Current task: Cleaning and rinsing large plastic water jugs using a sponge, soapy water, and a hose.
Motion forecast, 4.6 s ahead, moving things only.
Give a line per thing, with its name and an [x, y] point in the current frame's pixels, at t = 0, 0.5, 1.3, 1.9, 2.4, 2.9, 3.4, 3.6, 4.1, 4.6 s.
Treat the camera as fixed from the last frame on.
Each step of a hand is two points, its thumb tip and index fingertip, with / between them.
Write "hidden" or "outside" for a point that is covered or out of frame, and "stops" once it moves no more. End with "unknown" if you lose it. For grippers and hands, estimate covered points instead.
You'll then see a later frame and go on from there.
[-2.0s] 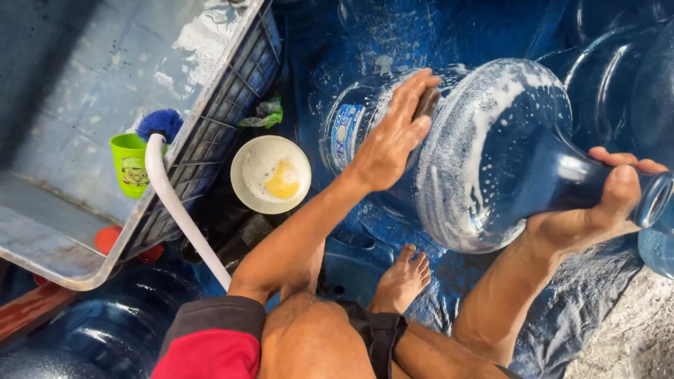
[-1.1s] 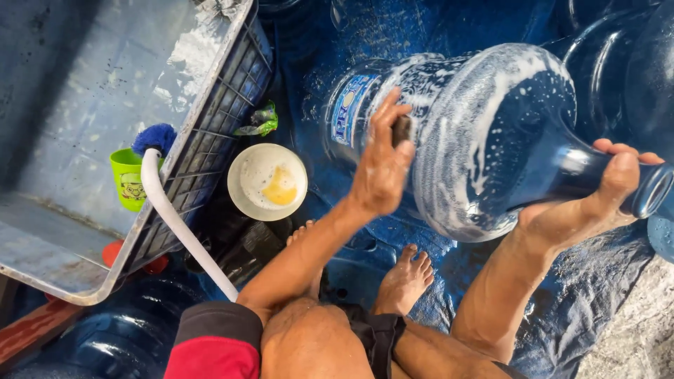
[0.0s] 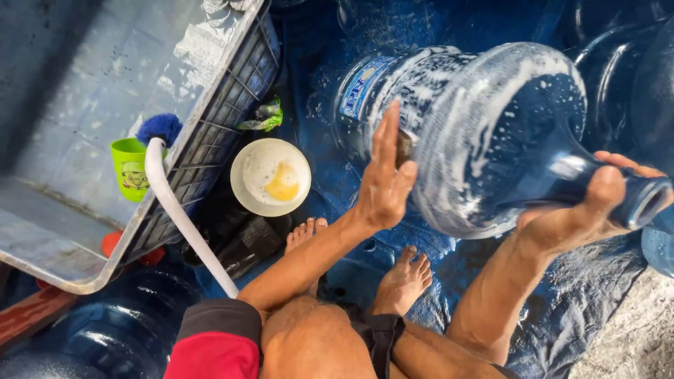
large soapy blue water jug: [479, 137] [486, 140] [485, 148] [470, 167] [462, 171] [477, 164] [481, 160] [491, 155] [484, 154] [481, 152]
wooden scrub brush: [402, 147] [389, 115] [394, 82] [414, 84] [409, 90] [281, 167] [286, 185] [279, 169] [376, 105] [336, 87]
left hand: [404, 151]/[385, 103] [389, 123]/[373, 84] [403, 95]/[387, 60] [421, 88]/[418, 74] [418, 92]/[422, 69] [282, 158]/[295, 143] [295, 199]/[277, 170] [297, 184]/[266, 147] [394, 120]/[375, 89] [368, 93]/[342, 69]
right hand: [613, 180]/[628, 166] [618, 185]/[635, 168] [625, 199]/[648, 170] [608, 212]/[636, 186] [599, 218]/[624, 188] [655, 205]/[669, 183] [650, 212]/[668, 191] [660, 221]/outside [639, 210]/[637, 193] [637, 205]/[660, 188]

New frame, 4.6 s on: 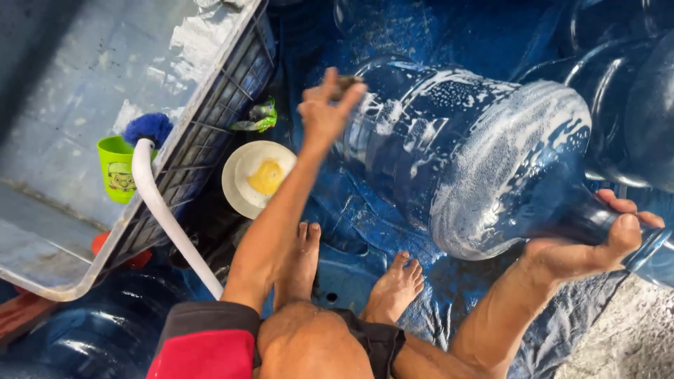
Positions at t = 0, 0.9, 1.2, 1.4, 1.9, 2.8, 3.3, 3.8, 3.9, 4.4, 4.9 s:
large soapy blue water jug: [484, 163] [487, 171] [482, 189] [485, 181] [487, 184] [490, 175] [490, 166] [498, 167] [495, 165] [482, 192] [490, 198]
wooden scrub brush: [344, 87] [359, 120] [451, 187] [349, 109] [363, 115] [364, 122] [388, 127] [424, 155] [426, 163] [406, 152] [384, 130]
left hand: [377, 95]/[351, 69] [391, 136]/[374, 100] [460, 214]/[449, 140] [378, 121]/[346, 94] [385, 124]/[359, 100] [387, 126]/[366, 111] [407, 146]/[383, 111] [432, 178]/[415, 116] [432, 189]/[412, 124] [425, 175]/[402, 116] [413, 144]/[386, 133]
right hand: [633, 226]/[655, 211] [607, 248]/[639, 222] [620, 252]/[645, 231] [637, 253]/[653, 234] [637, 253]/[653, 231] [641, 246]/[643, 219] [641, 237]/[626, 210] [638, 233]/[625, 204] [627, 240]/[629, 206] [624, 264]/[634, 246] [631, 272]/[636, 255]

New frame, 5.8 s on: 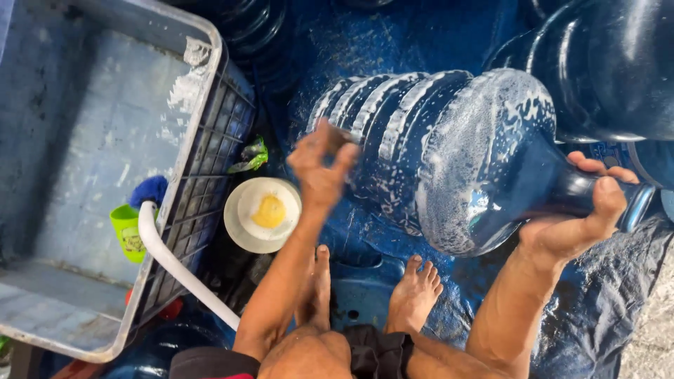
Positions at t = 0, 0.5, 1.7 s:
large soapy blue water jug: [458, 160] [417, 138] [397, 74]
wooden scrub brush: [337, 140] [297, 131] [223, 69]
left hand: [359, 150]/[329, 118] [308, 130]/[291, 121] [141, 73]/[257, 39]
right hand: [612, 184]/[622, 167] [515, 159]/[551, 133] outside

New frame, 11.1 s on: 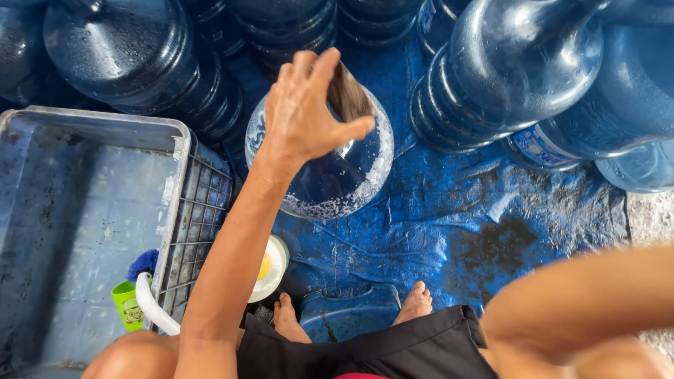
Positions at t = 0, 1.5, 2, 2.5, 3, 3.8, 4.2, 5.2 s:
large soapy blue water jug: [321, 153] [316, 151] [333, 168] [326, 168] [308, 177] [290, 183] [305, 173] [296, 172]
wooden scrub brush: [348, 95] [367, 150] [417, 181] [406, 186] [390, 183] [367, 169] [389, 183] [384, 196]
left hand: [367, 122]/[336, 54] [339, 134]/[335, 123] [327, 135]/[316, 132] [311, 136]/[300, 135] [242, 146]/[234, 149] [217, 168]/[209, 167] [284, 150]/[270, 150] [218, 159]/[211, 164]
right hand: [523, 119]/[564, 10] [337, 179]/[378, 132] [422, 178]/[419, 158] [403, 188]/[406, 164] [388, 176]/[397, 172] [356, 171]/[366, 147] [389, 176]/[390, 155] [381, 189]/[388, 180]

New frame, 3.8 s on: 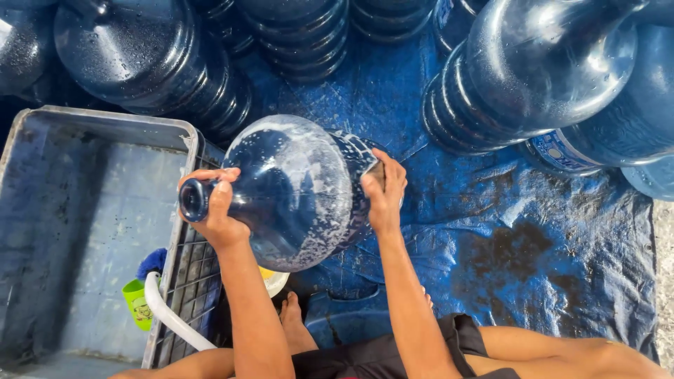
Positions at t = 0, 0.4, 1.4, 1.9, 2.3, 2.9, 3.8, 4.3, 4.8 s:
large soapy blue water jug: [297, 192] [312, 183] [303, 181] [297, 175] [294, 171] [299, 167] [321, 149] [310, 137] [312, 139]
wooden scrub brush: [376, 175] [399, 189] [393, 200] [392, 211] [386, 204] [383, 182] [394, 137] [359, 134] [358, 131]
left hand: [223, 177]/[214, 176] [290, 160]/[275, 160] [223, 168]/[216, 173] [217, 164]/[218, 170] [213, 161]/[215, 168] [259, 159]/[246, 157] [362, 124]/[328, 114] [333, 90]/[300, 82] [328, 95]/[311, 89]
right hand: [365, 177]/[375, 151] [399, 182]/[400, 159] [391, 193]/[399, 184] [387, 193]/[397, 186] [375, 195]/[390, 186] [372, 186]/[396, 159] [382, 137]/[398, 103] [340, 142]/[353, 107] [342, 131]/[357, 94]

